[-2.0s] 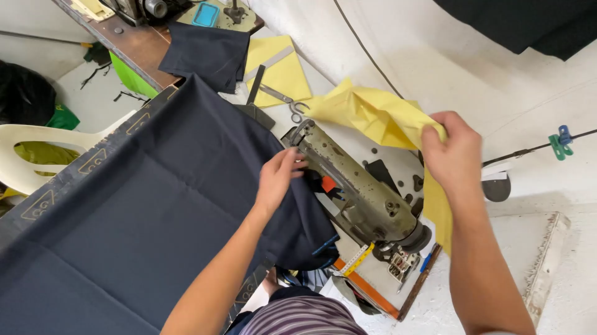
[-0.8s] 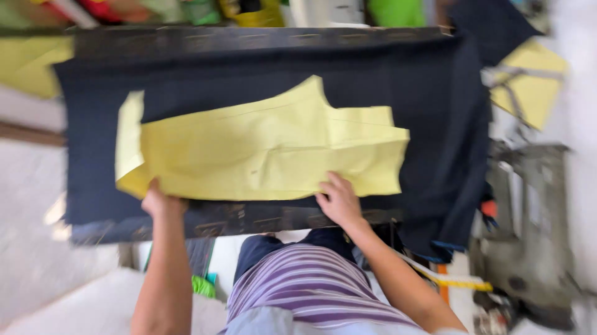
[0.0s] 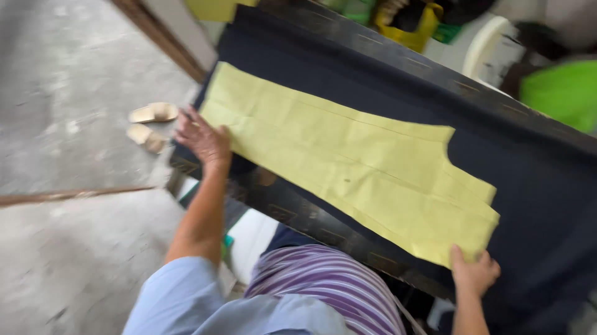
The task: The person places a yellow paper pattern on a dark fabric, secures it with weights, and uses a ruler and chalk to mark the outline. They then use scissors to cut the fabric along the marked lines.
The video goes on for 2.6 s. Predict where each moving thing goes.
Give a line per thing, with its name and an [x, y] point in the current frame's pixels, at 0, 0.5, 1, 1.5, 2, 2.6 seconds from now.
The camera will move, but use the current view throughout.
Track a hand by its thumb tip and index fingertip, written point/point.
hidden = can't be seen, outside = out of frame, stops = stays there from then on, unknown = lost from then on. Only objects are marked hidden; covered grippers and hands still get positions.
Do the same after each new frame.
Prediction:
yellow paper trouser pattern: [359, 163] [344, 159] [350, 176] [379, 169] [368, 165] [369, 159]
left hand: [224, 129]/[187, 108] [287, 134]/[274, 120] [280, 140]/[261, 131] [281, 135]/[273, 122] [279, 133]/[259, 115] [273, 129]/[254, 107]
right hand: [454, 246]/[482, 252] [525, 255]/[554, 262] [532, 254]/[559, 257] [488, 254]/[510, 264] [472, 242]/[480, 247] [488, 252]/[492, 255]

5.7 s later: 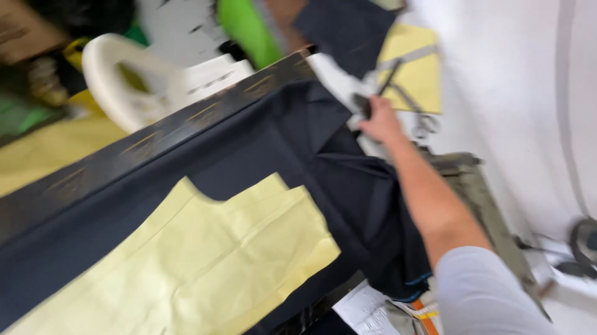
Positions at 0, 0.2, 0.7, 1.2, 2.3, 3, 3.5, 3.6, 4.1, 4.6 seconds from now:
yellow paper trouser pattern: [149, 293] [149, 293] [149, 293] [149, 293] [79, 326] outside outside outside outside outside
large dark navy fabric: [196, 219] [196, 219] [196, 219] [196, 219] [135, 217] [132, 216] stops
irregular tapered dark stone weight: [362, 105] [371, 100] outside hidden outside stops
right hand: [357, 125]/[371, 102] [357, 115]/[372, 104] outside outside outside outside outside outside outside outside

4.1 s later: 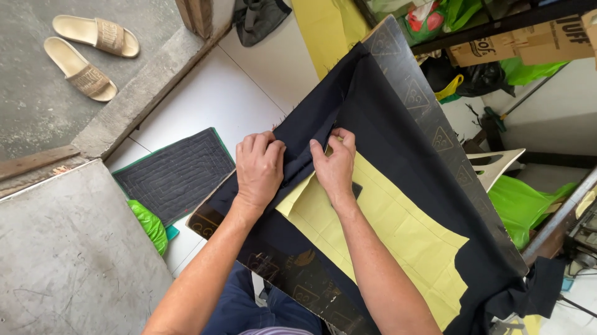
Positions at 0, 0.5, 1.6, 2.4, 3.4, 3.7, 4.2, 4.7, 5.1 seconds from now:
yellow paper trouser pattern: [382, 221] [384, 219] [388, 244] [406, 258] [394, 253] [392, 254] [392, 250] [384, 240] [384, 240]
large dark navy fabric: [420, 200] [420, 200] [409, 228] stops
left hand: [281, 143]/[277, 143] [294, 154]/[301, 152] [307, 215]/[305, 187] [319, 231]/[312, 204] [409, 333]/[426, 323] outside/[427, 333] outside [423, 327]/[437, 320] outside/[440, 321]
right hand: [311, 143]/[319, 146] [311, 142]/[319, 146] [365, 259]/[384, 244] outside outside outside outside outside [485, 326]/[495, 333]

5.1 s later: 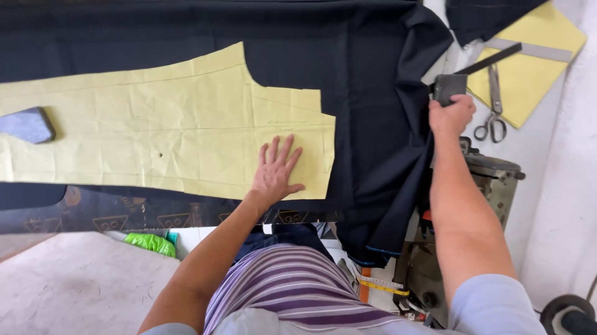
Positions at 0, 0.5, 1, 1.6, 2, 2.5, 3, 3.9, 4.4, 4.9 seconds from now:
irregular tapered dark stone weight: [26, 126] [26, 126] [26, 126] [26, 126] [26, 126] [26, 126] [4, 116] [26, 127] stops
rectangular dark stone weight: [451, 90] [422, 91] [251, 125] stops
left hand: [303, 189]/[302, 149] [305, 187]/[301, 147] [296, 198]/[295, 169] [282, 197]/[274, 176] [218, 151]/[213, 124] [104, 139]/[88, 114] [85, 137]/[92, 124] outside unknown
right hand: [435, 104]/[454, 99] [403, 109]/[418, 111] [279, 152]/[280, 132] [289, 180]/[293, 163] [273, 157]/[294, 138] [162, 129]/[149, 108] outside [41, 155]/[28, 122] [262, 206]/[276, 193] [420, 220]/[431, 218]

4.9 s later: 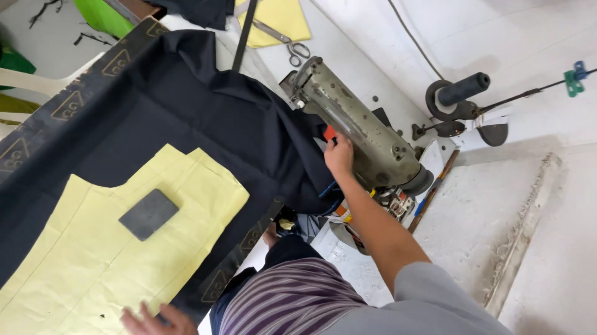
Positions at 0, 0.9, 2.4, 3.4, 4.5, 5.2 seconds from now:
black straight ruler: [244, 35] [249, 29] [188, 191] [210, 168] stops
red tailor's chalk: [329, 134] [331, 186] [253, 197] [242, 162] [192, 128] [247, 172]
left hand: [159, 303]/[144, 304] [236, 65]/[233, 62] [211, 209]/[213, 215] [234, 180]/[208, 158] stops
right hand: [332, 140]/[337, 132] [329, 180]/[326, 177] [247, 200]/[247, 202] [236, 164]/[236, 158] [186, 129]/[192, 128] [243, 175]/[250, 175]

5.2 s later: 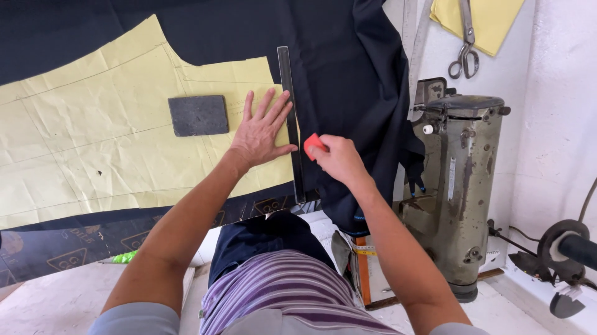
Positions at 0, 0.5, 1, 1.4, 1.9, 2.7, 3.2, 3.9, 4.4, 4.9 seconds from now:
black straight ruler: [292, 124] [295, 131] [297, 131] [268, 139] [266, 134] [268, 135] [251, 126] stops
red tailor's chalk: [314, 145] [308, 134] [308, 209] [322, 136] [305, 130] [295, 132] [318, 144] [256, 138] [256, 86] [261, 70]
left hand: [299, 147]/[292, 103] [297, 155]/[296, 111] [299, 155]/[299, 113] [302, 149]/[285, 125] [296, 143]/[287, 136] [299, 145]/[290, 124] [275, 145]/[279, 119] [227, 100]/[193, 78] [272, 126]/[242, 105] [234, 96]/[204, 93]
right hand: [313, 152]/[319, 158] [303, 135]/[311, 146] [308, 208]/[315, 214] [320, 137]/[321, 134] [302, 130]/[300, 129] [298, 133]/[300, 135] [314, 148]/[315, 139] [256, 141]/[253, 125] [255, 85]/[249, 74] [259, 70]/[260, 68]

